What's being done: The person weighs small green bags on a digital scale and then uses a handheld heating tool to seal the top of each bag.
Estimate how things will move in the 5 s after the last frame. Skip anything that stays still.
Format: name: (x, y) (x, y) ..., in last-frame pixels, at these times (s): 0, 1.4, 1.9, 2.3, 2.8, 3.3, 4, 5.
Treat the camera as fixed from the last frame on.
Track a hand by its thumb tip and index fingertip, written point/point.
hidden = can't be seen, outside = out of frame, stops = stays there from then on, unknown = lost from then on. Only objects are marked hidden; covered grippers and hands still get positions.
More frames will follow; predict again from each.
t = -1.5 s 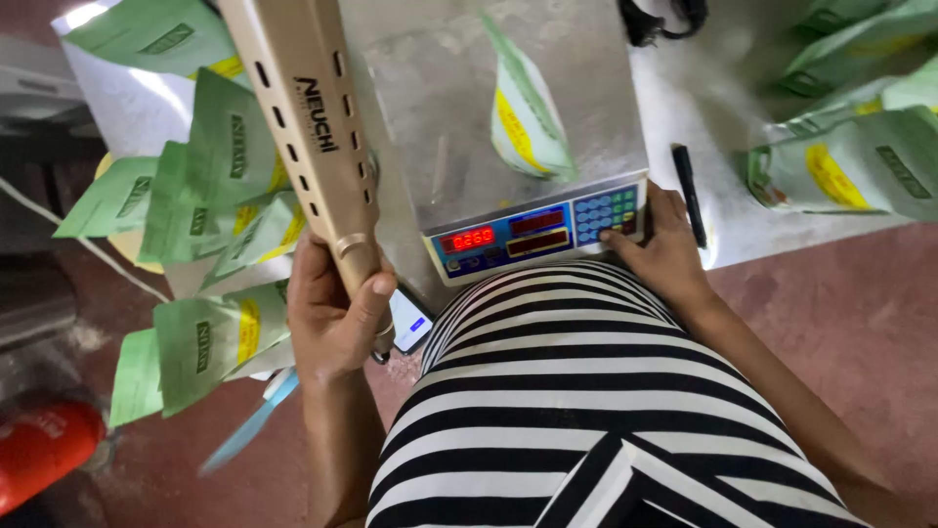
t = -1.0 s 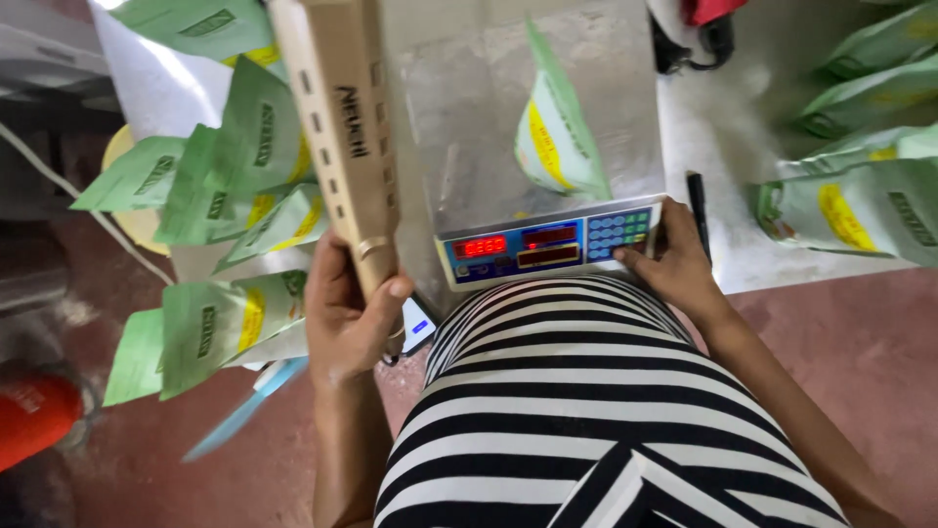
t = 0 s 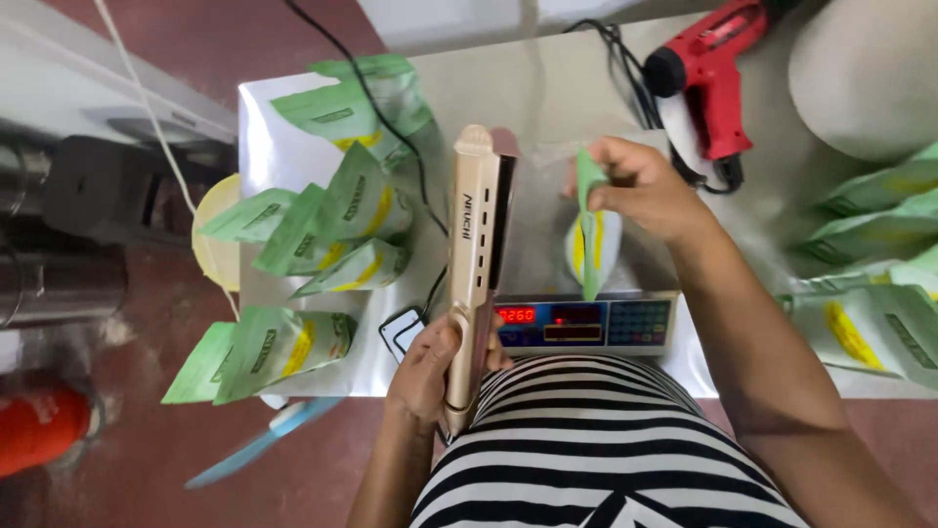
gold hair straightener: (475, 257) (578, 201) (573, 161) (589, 165) (582, 162) (579, 160) (580, 163) (571, 163)
green pouch with yellow label: (592, 232) (638, 213) (658, 211) (658, 211) (656, 211) (653, 213) stops
left hand: (451, 324)/(502, 316) (511, 266)/(486, 246) (509, 224)/(495, 183) (509, 216)/(490, 200) (512, 210)/(491, 197) (507, 208)/(479, 201) (502, 205)/(484, 197) (515, 197)/(500, 201)
right hand: (582, 204)/(576, 178) (688, 188)/(677, 159) (806, 128)/(739, 72) (736, 109)/(681, 86) (697, 105)/(687, 119) (703, 111)/(683, 104) (698, 112)/(686, 123) (683, 110)/(674, 134)

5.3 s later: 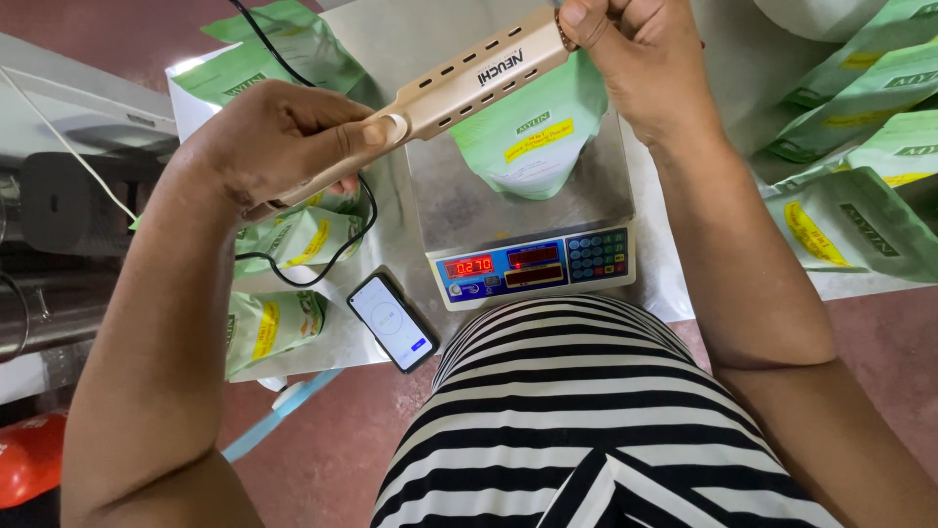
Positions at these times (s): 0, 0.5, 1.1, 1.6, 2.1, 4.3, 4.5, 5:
gold hair straightener: (456, 89) (458, 90) (460, 94) (462, 91) (481, 50) (481, 61) (449, 54) (470, 73)
left hand: (395, 127)/(392, 155) (386, 137)/(375, 151) (407, 155)/(376, 148) (407, 154)/(359, 161) (426, 127)/(372, 127) (437, 123)/(362, 150) (424, 117)/(379, 146) (425, 140)/(362, 152)
right hand: (567, 7)/(574, 40) (573, 8)/(575, 33) (575, 14)/(576, 40) (578, 14)/(575, 31) outside outside (561, 63)/(545, 65) (549, 73)/(541, 60)

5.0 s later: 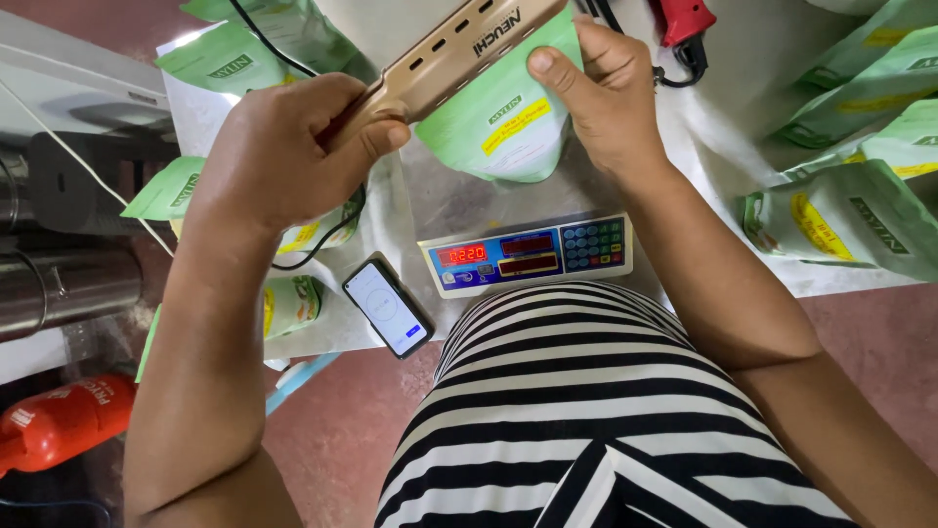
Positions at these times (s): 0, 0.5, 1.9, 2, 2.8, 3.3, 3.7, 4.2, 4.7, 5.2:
gold hair straightener: (447, 59) (436, 68) (415, 163) (387, 157) (387, 207) (389, 204) (401, 221) (408, 195) (416, 191) (422, 205)
green pouch with yellow label: (510, 114) (504, 118) (480, 184) (483, 184) (477, 183) (481, 182) (481, 192) (472, 196) (467, 202) (460, 212)
left hand: (401, 131)/(335, 145) (393, 140)/(355, 143) (369, 239)/(383, 260) (352, 250)/(368, 251) (351, 274)/(333, 288) (351, 272)/(346, 287) (362, 274)/(379, 298) (369, 269)/(373, 245) (374, 260)/(379, 248) (381, 260)/(390, 274)
right hand: (531, 58)/(524, 44) (523, 60)/(524, 65) (487, 152)/(507, 163) (493, 146)/(508, 154) (483, 146)/(494, 149) (487, 141)/(495, 142) (485, 157)/(500, 162) (484, 163)/(506, 172) (473, 176)/(493, 183) (463, 185)/(482, 184)

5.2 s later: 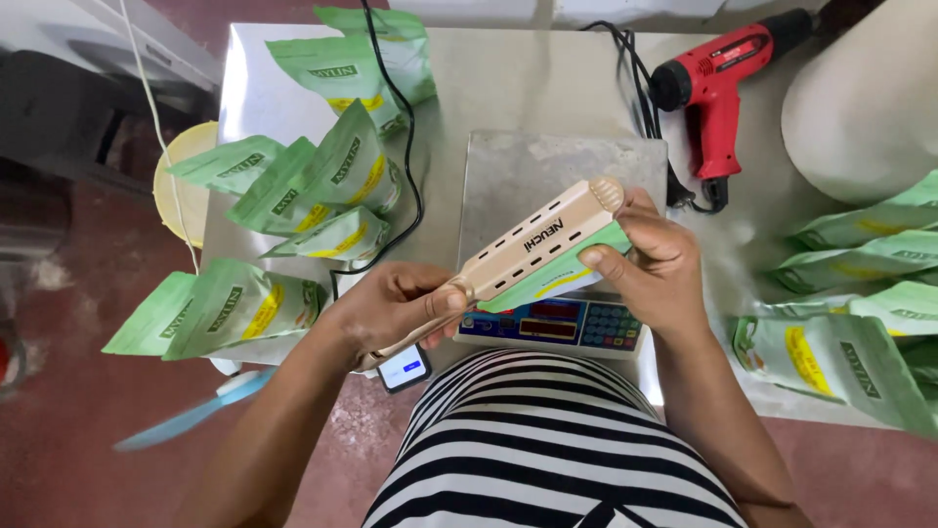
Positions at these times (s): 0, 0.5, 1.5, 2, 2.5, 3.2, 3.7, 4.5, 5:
gold hair straightener: (516, 255) (532, 244) (447, 199) (456, 199) (493, 212) (497, 250) (502, 247) (490, 248) (527, 247)
green pouch with yellow label: (561, 273) (576, 254) (608, 236) (603, 221) (607, 225) (596, 238) (596, 238) (593, 253) (592, 265)
left hand: (464, 295)/(463, 309) (499, 298)/(470, 261) (435, 279)/(433, 247) (444, 278)/(444, 247) (463, 278)/(466, 246) (463, 304)/(463, 295) (463, 304)/(460, 297) (470, 322)/(442, 277) (495, 317)/(476, 282)
right hand: (576, 251)/(586, 254) (615, 230)/(615, 228) (640, 202)/(642, 199) (639, 189)/(633, 185) (618, 207)/(621, 209) (604, 218)/(601, 210) (602, 220)/(600, 212) (602, 239)/(605, 237) (597, 251)/(601, 249)

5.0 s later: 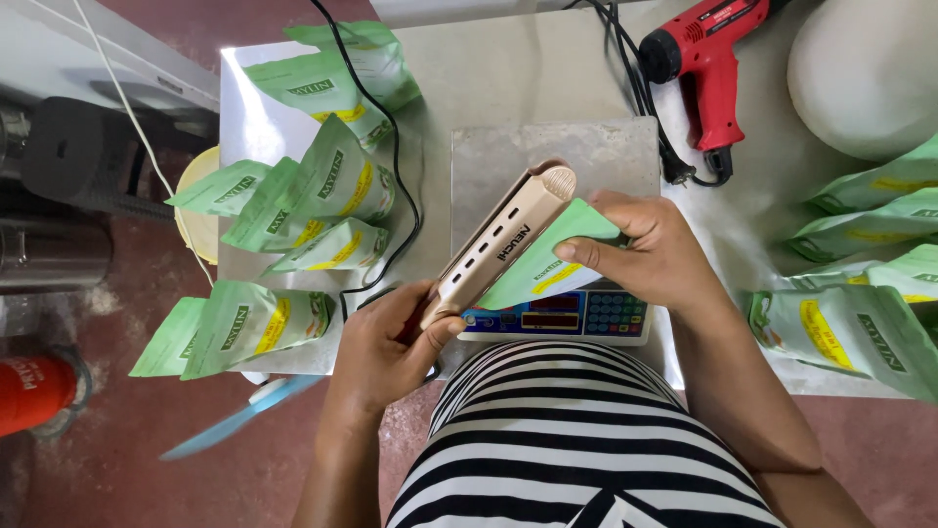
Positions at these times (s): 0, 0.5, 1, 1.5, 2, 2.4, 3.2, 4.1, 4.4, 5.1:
gold hair straightener: (491, 252) (496, 252) (498, 246) (524, 178) (455, 186) (458, 210) (476, 213) (455, 259) (443, 249) (479, 244)
green pouch with yellow label: (554, 265) (550, 269) (552, 265) (573, 207) (598, 217) (778, 164) (817, 130) stops
green pouch with yellow label: (372, 54) (372, 54) (372, 54) (372, 54) (372, 54) (372, 54) (372, 54) (364, 53) (377, 16) (603, 204)
left hand: (463, 325)/(445, 290) (470, 322)/(453, 293) (472, 316)/(456, 296) (483, 245)/(465, 221) (445, 260)/(420, 214) (445, 283)/(425, 242) (465, 287)/(452, 247) (449, 321)/(430, 291) (434, 314)/(422, 280) (456, 322)/(422, 278)
right hand: (557, 251)/(561, 249) (551, 252)/(558, 252) (558, 246)/(558, 241) (583, 185)/(587, 187) (639, 197)/(644, 197) (873, 149)/(889, 146) (883, 119)/(910, 92) (397, 53)/(397, 3) outside/(410, 6) (610, 179)/(596, 175)

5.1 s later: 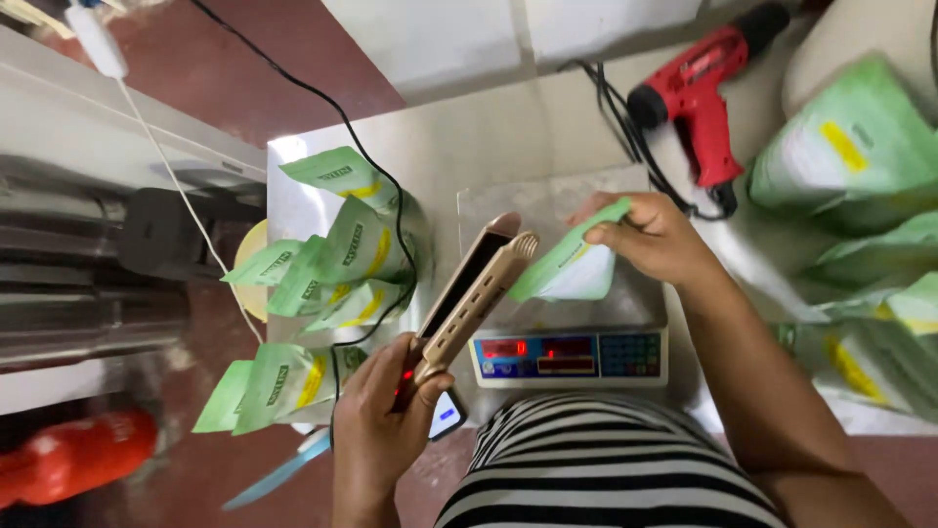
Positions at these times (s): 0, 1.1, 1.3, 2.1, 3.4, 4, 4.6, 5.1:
gold hair straightener: (466, 305) (477, 325) (482, 320) (498, 291) (482, 279) (488, 278) (490, 286) (478, 268)
green pouch with yellow label: (575, 261) (593, 265) (592, 266) (578, 274) (574, 275) (577, 279) stops
left hand: (448, 378)/(417, 339) (461, 397)/(423, 356) (459, 391)/(431, 358) (472, 357)/(445, 333) (457, 349)/(438, 316) (448, 341)/(445, 324) (476, 353)/(447, 328) (474, 337)/(439, 311)
right hand: (586, 234)/(575, 231) (580, 245)/(575, 236) (581, 246)/(573, 233) (571, 253)/(566, 245) (564, 243)/(566, 238) (567, 254)/(569, 251) stops

